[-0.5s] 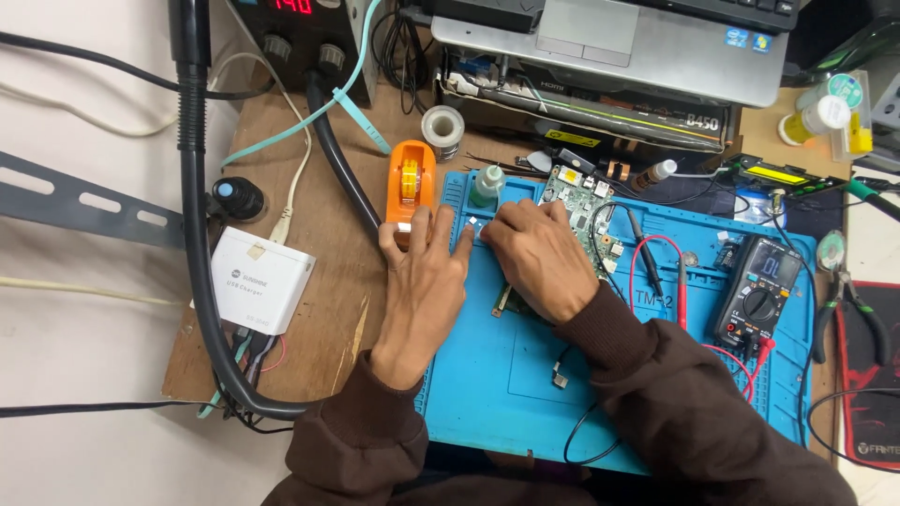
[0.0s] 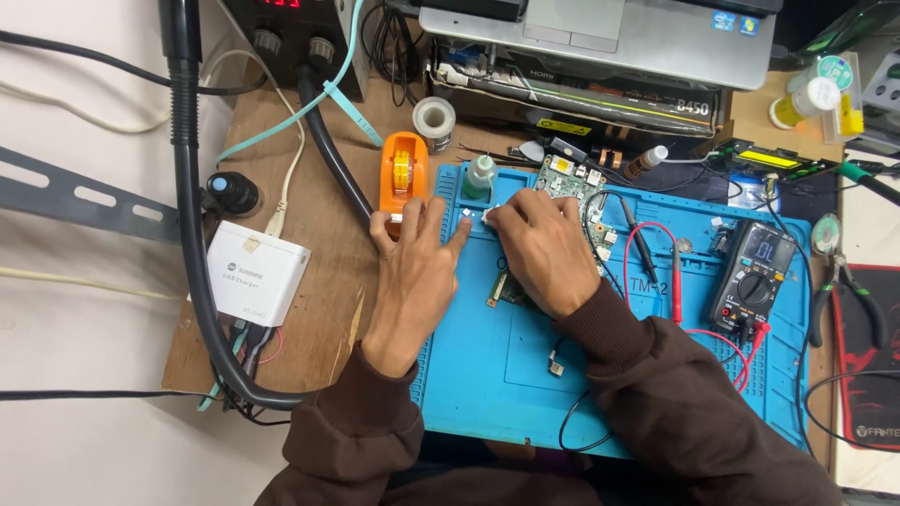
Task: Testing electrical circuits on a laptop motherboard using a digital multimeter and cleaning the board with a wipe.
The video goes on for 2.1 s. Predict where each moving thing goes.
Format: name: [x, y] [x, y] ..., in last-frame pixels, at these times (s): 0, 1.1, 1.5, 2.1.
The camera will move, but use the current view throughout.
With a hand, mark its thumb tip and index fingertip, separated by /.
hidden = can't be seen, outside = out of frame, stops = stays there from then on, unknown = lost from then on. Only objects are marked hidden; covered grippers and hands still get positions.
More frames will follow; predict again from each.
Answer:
crumpled white wipe: [489, 216] [521, 196] stops
black multimeter probe with lead: [640, 245] [632, 237] [653, 244] [650, 229]
red multimeter probe with lead: [676, 287] [633, 290] hidden hidden
left hand: [437, 253]/[467, 233] [527, 264]/[503, 268] [533, 261]/[523, 242] [613, 288]/[550, 230]
right hand: [496, 219]/[496, 225] [629, 221]/[627, 230] [686, 281]/[679, 245] [640, 245]/[663, 230]

